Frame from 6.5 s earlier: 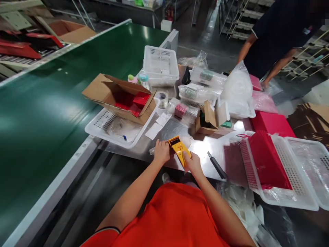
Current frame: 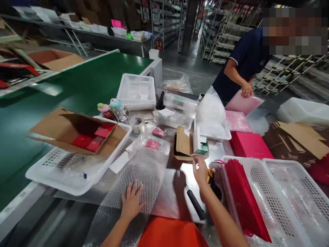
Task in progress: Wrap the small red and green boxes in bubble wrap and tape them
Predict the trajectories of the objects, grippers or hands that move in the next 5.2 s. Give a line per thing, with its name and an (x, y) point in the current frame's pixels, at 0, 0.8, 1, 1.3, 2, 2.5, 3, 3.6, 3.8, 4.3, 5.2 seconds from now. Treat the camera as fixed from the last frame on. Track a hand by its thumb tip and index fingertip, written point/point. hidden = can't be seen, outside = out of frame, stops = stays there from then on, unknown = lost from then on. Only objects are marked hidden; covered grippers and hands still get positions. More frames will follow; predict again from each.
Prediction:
long bubble wrap sheet: (136, 192) (138, 182) (136, 183) (136, 183) (132, 184) (136, 186) (135, 185) (116, 203) (112, 210) (108, 215) (116, 208)
small red box: hidden hidden hidden (97, 135) (80, 183) (130, 180) (134, 181) (129, 184) (137, 178) (128, 185) (128, 189)
left hand: (140, 201)/(141, 186) (105, 129)/(98, 123) (110, 131)/(104, 124) (97, 139)/(90, 121) (63, 195)/(86, 165) (135, 185)/(128, 175) (139, 186)/(133, 171) (127, 210)/(127, 198) (128, 209)/(128, 196) (124, 209)/(126, 196) (132, 201)/(114, 188)
right hand: (191, 162)/(189, 160) (155, 187)/(152, 179) (156, 188)/(153, 178) (155, 187)/(151, 179) (152, 186)/(152, 176) (153, 186)/(153, 175) (152, 186)/(154, 174) (129, 192)/(132, 173) (134, 186)/(137, 170) (126, 193)/(130, 176) (150, 165)/(153, 158)

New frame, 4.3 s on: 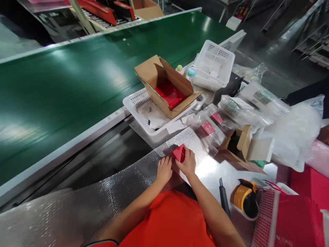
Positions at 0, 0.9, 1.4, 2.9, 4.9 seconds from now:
bubble-wrapped bundle of boxes: (208, 128) (208, 128) (208, 128) (206, 133) (207, 135)
small red box: (179, 153) (178, 156) (179, 157) (188, 156) hidden
small brown cardboard carton: (239, 144) (239, 144) (239, 144) (239, 144) (245, 150)
left hand: (168, 167)/(172, 159) (177, 166)/(170, 149) (177, 163)/(175, 148) (186, 163)/(185, 148) (243, 153)/(248, 152)
right hand: (177, 158)/(184, 147) (201, 148)/(205, 144) (212, 148)/(209, 148) (209, 141)/(214, 143) (262, 171)/(259, 164)

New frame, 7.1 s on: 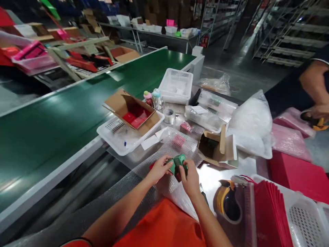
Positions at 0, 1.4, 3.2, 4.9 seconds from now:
long bubble wrap sheet: (152, 175) (152, 175) (146, 185) (136, 191)
small red box: (153, 167) (150, 170) (147, 171) hidden
small green box: (177, 163) (157, 163) stops
left hand: (176, 162)/(173, 160) (154, 176)/(153, 161) (146, 166)/(152, 171) (155, 165)/(152, 169)
right hand: (181, 166)/(180, 165) (155, 169)/(157, 161) (150, 177)/(146, 178) (154, 171)/(160, 158)

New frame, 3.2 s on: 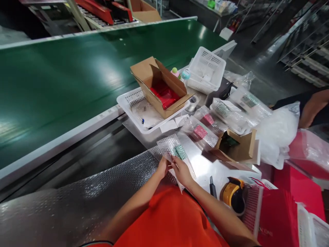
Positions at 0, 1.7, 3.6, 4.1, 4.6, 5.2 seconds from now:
long bubble wrap sheet: (152, 165) (145, 167) (147, 169) (153, 165) (144, 174) (148, 166)
small red box: (172, 158) hidden (177, 150) (193, 151) (176, 156) (187, 150)
small green box: (179, 152) (176, 150) (171, 156) (184, 153) hidden hidden
right hand: (173, 164)/(169, 164) (175, 158)/(180, 146) (171, 159)/(178, 150) (192, 154)/(196, 148) (173, 165)/(179, 156) (183, 158)/(191, 148)

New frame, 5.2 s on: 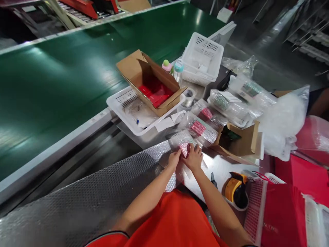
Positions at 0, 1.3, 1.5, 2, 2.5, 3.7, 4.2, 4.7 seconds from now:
long bubble wrap sheet: (149, 165) (147, 174) (143, 171) (140, 172) (146, 175) (181, 162) (173, 161) (175, 157)
small red box: (185, 148) (184, 151) (184, 151) (184, 151) (184, 151) (181, 152) (179, 160) (180, 157)
black utility knife: (213, 181) (190, 172) (170, 155) (168, 153) (216, 186) (220, 195) stops
left hand: (180, 150)/(181, 154) (162, 160)/(163, 148) (160, 160)/(162, 147) (160, 160)/(162, 147) (161, 156)/(161, 145) (179, 153)/(177, 154) (177, 166)/(181, 160) (174, 163)/(181, 159)
right hand: (181, 157)/(189, 146) (192, 178)/(189, 169) (173, 162)/(172, 152) (173, 164)/(172, 153) (218, 197)/(221, 186) (181, 161)/(183, 153) (212, 182)/(213, 176) (233, 198)/(234, 201)

